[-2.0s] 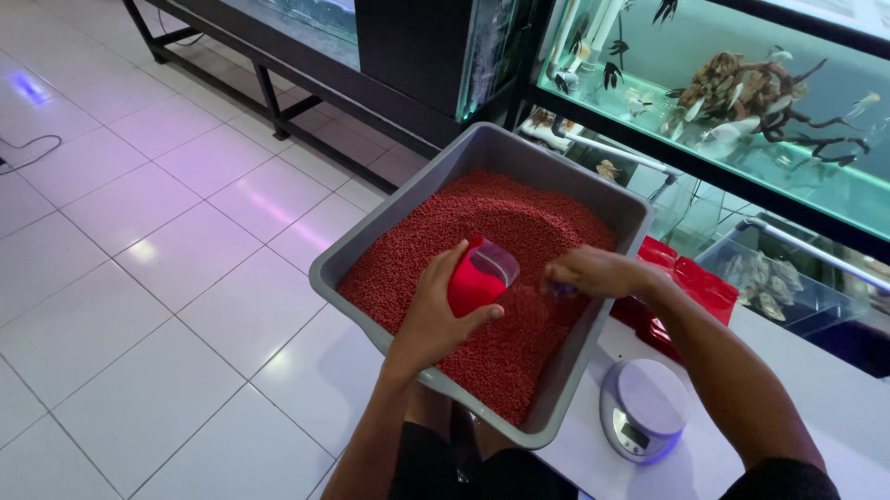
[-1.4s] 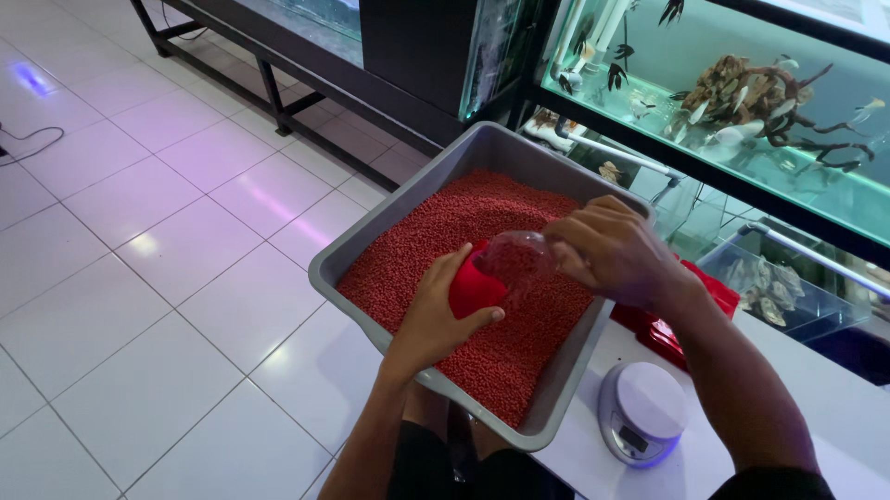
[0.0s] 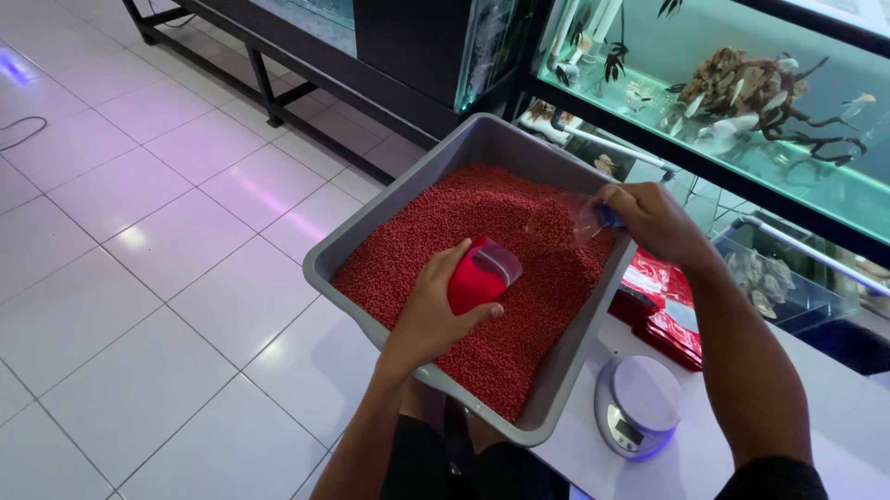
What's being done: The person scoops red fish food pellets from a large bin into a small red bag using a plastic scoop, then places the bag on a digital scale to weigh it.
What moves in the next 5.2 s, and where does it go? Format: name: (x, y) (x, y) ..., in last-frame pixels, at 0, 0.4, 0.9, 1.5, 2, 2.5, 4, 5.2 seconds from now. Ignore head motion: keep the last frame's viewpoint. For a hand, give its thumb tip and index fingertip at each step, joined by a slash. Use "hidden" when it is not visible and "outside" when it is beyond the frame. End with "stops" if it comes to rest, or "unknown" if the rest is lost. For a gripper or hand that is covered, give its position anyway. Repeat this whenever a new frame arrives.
clear plastic bottle scoop with blue cap: (567, 221) (530, 240) (543, 243) (557, 246) (516, 258) hidden (529, 204) (540, 225)
right hand: (594, 197)/(596, 238) (555, 255)/(555, 233) (495, 343)/(522, 341) (588, 216)/(582, 257) (537, 274)/(544, 254) (506, 287)/(514, 271) (535, 221)/(548, 206) (580, 205)/(571, 235)

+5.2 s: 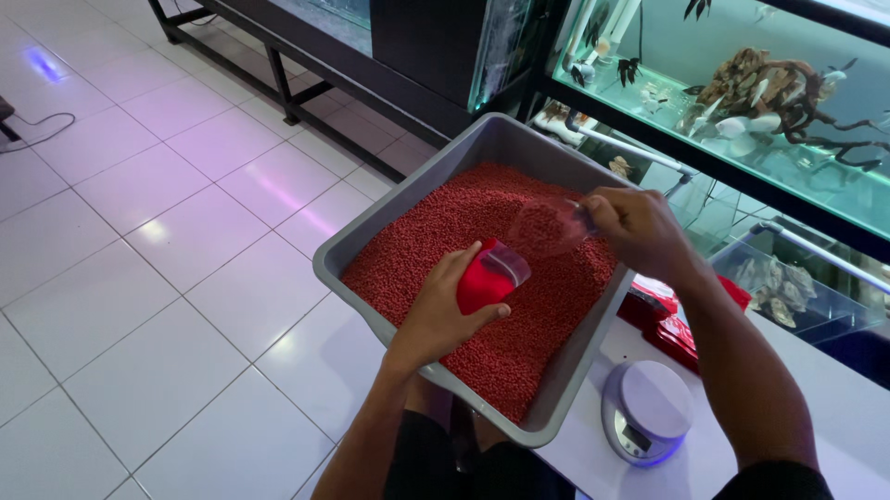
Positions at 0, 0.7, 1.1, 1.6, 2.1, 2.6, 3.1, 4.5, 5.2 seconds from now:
clear plastic bottle scoop with blue cap: (552, 226) hidden hidden (564, 233) (546, 221) (561, 249) (573, 273) (535, 328) (536, 255)
right hand: (593, 206)/(584, 237) (538, 335)/(562, 338) (531, 335)/(568, 348) (598, 215)/(600, 245) (557, 234)/(570, 221) (507, 346)/(535, 344) (601, 239)/(607, 281) (535, 319)/(557, 336) (556, 262)/(558, 248)

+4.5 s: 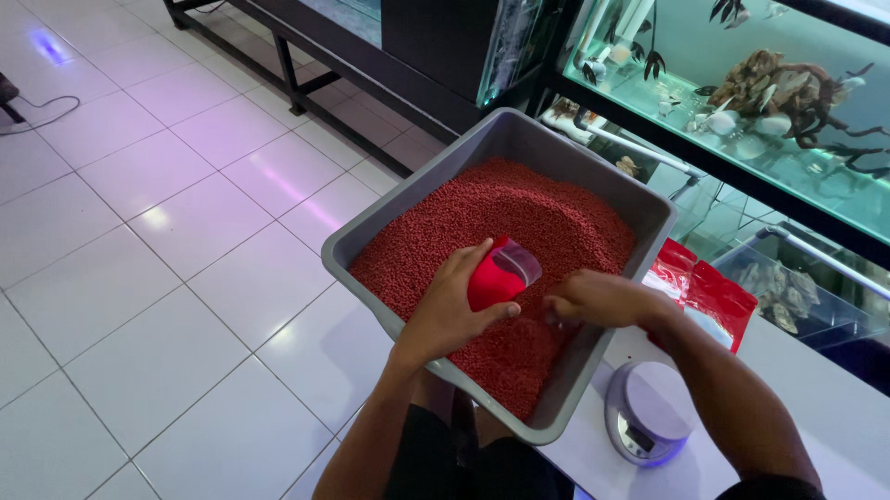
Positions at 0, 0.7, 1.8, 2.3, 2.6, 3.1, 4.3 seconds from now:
clear plastic bottle scoop with blue cap: (544, 326) (549, 253) (564, 291) (547, 246) (535, 223) hidden (535, 266)
right hand: (544, 318)/(565, 335) (571, 261)/(572, 246) (576, 274)/(591, 299) (574, 250)/(571, 238) (553, 240)/(559, 224) (524, 333)/(564, 340) (541, 289)/(547, 273)

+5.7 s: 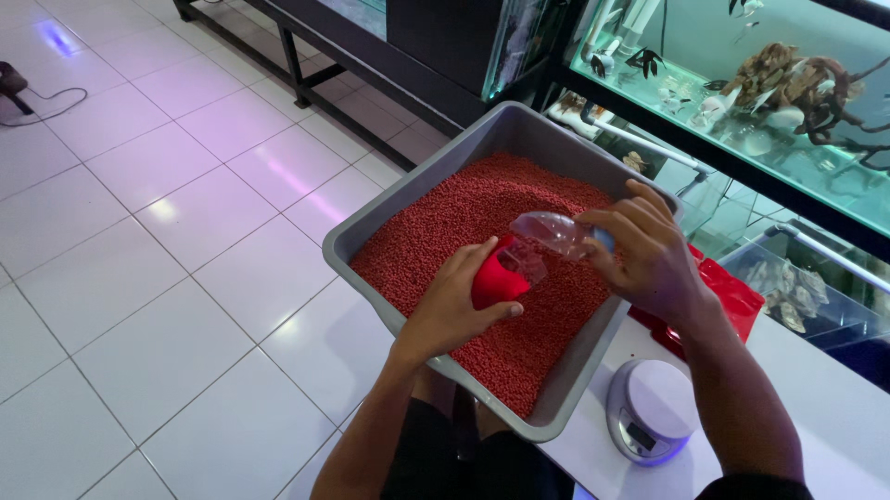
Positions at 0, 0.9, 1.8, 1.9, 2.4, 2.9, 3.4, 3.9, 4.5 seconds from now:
red stand-up pouch with clear window: (502, 276) (505, 276) (499, 276) (500, 275) (491, 280) (508, 300) (515, 284) (702, 355) outside
clear plastic bottle scoop with blue cap: (556, 233) (542, 330) (580, 204) (575, 210) (523, 324) stops
left hand: (523, 322)/(498, 248) (524, 319)/(500, 245) (523, 321)/(498, 249) (522, 320)/(495, 247) (521, 311)/(484, 230) (508, 292)/(500, 244) (492, 273)/(494, 262) (661, 352)/(661, 338) (764, 499)/(766, 494)
right hand: (581, 252)/(581, 230) (550, 316)/(569, 333) (618, 219)/(608, 205) (608, 229)/(604, 211) (519, 339)/(533, 308) (525, 327)/(536, 329) (544, 313)/(550, 308) (757, 409)/(741, 389) outside

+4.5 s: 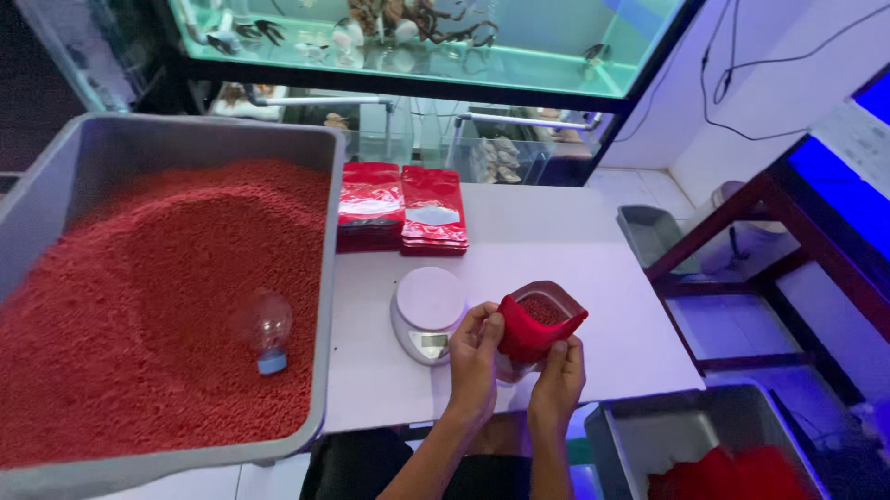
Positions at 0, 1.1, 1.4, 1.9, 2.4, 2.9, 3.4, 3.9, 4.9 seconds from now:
red stand-up pouch with clear window: (534, 328) (537, 338) (496, 287) (450, 261) (447, 267) (447, 267) (447, 267) (447, 267) (436, 273)
left hand: (499, 322)/(502, 317) (504, 343)/(516, 320) (463, 303)/(476, 275) (431, 273)/(430, 250) (375, 322)/(371, 297) (386, 338)/(381, 314) (394, 338)/(388, 314) (399, 341)/(390, 314) (441, 311)/(420, 277)
right hand: (564, 349)/(549, 345) (552, 364)/(538, 337) (515, 318)/(504, 286) (461, 283)/(465, 256) (479, 324)/(486, 292) (467, 341)/(488, 304) (466, 346)/(485, 306) (469, 344)/(479, 306) (447, 351)/(474, 307)

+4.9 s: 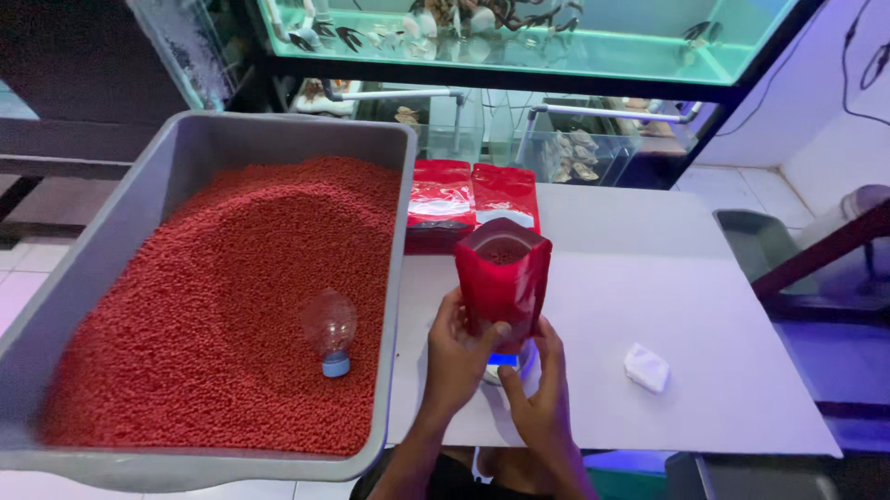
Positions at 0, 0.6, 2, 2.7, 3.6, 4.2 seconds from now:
red stand-up pouch with clear window: (502, 287) (453, 318) (434, 308) (522, 287) stops
left hand: (507, 333)/(484, 292) (454, 361)/(425, 319) (446, 359)/(407, 313) (496, 336)/(490, 277) (460, 368)/(435, 317) (460, 366)/(443, 321)
right hand: (509, 375)/(543, 328) (500, 382)/(578, 323) (500, 360)/(536, 311) (504, 348)/(527, 309) (556, 369)/(572, 326) (548, 371)/(562, 330)

